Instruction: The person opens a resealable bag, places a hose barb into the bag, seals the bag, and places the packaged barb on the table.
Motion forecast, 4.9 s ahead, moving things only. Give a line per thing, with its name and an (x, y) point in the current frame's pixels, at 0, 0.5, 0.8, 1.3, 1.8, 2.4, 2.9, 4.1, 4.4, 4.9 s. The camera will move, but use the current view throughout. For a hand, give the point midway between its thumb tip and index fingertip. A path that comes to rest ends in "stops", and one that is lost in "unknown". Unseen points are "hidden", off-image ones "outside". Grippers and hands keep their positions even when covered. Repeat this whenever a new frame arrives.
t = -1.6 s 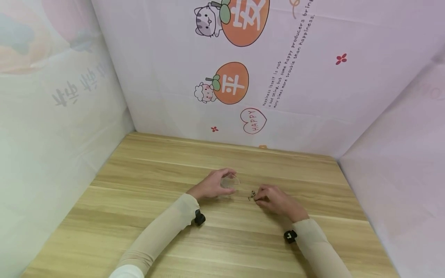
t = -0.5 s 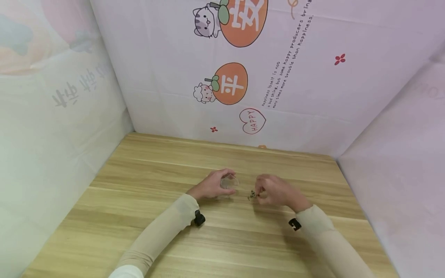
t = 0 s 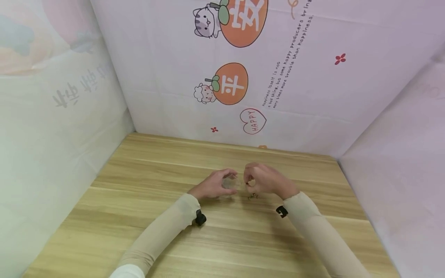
pinch of dark tea leaves: (248, 184) (237, 180) (233, 180) hidden hidden hidden hidden hidden hidden hidden
pinch of dark tea leaves: hidden hidden hidden hidden hidden (257, 197) (258, 197) (259, 196) (258, 193) (254, 183)
right hand: (252, 186) (241, 182) (238, 181) (244, 180) (257, 188) (262, 198) (262, 200) (264, 198) (264, 195) (260, 186)

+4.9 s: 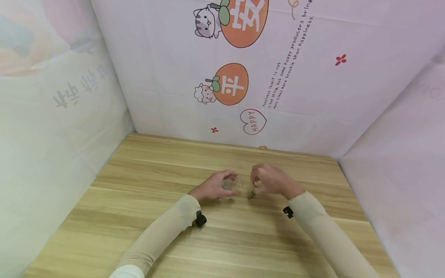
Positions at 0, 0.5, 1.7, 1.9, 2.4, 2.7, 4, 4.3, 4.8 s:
pinch of dark tea leaves: (254, 183) (242, 180) hidden hidden hidden hidden hidden hidden hidden
right hand: (260, 187) (245, 181) (245, 180) (249, 182) (256, 192) (256, 197) (252, 202) stops

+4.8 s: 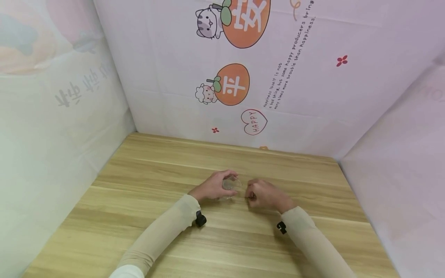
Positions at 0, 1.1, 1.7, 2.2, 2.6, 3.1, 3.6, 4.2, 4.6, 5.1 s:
pinch of dark tea leaves: (248, 198) (245, 187) (235, 182) hidden hidden hidden hidden hidden hidden hidden
right hand: (254, 201) (249, 188) (238, 185) (240, 181) (251, 187) (257, 190) stops

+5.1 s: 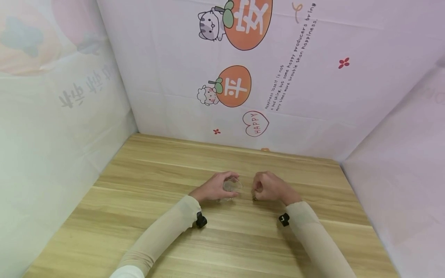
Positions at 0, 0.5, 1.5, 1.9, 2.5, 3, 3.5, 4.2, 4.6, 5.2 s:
pinch of dark tea leaves: (254, 191) (255, 186) (239, 180) hidden hidden hidden hidden hidden hidden hidden
right hand: (261, 192) (259, 187) (243, 182) (241, 181) (253, 190) (259, 201) stops

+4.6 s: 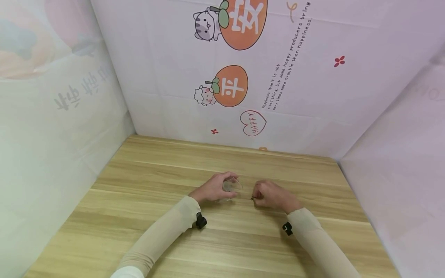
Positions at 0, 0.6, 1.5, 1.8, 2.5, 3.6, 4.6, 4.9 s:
pinch of dark tea leaves: (253, 198) (255, 198) (245, 185) (238, 183) hidden hidden hidden hidden
right hand: (260, 200) (261, 200) (250, 187) (242, 184) (243, 182) (257, 197) (256, 202) (256, 202)

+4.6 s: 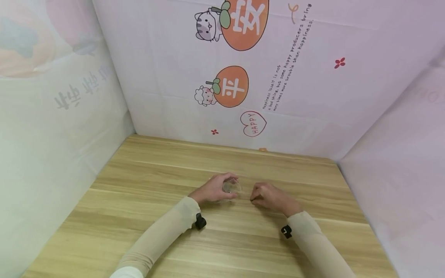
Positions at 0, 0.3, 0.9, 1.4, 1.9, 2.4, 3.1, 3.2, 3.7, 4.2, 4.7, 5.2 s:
pinch of dark tea leaves: (252, 200) (251, 200) (254, 195) (249, 185) (238, 183) hidden hidden hidden hidden hidden hidden hidden
right hand: (255, 203) (256, 203) (260, 195) (254, 187) (244, 184) (239, 183) (256, 187) (258, 189) (258, 197) (257, 199) (259, 198) (260, 195)

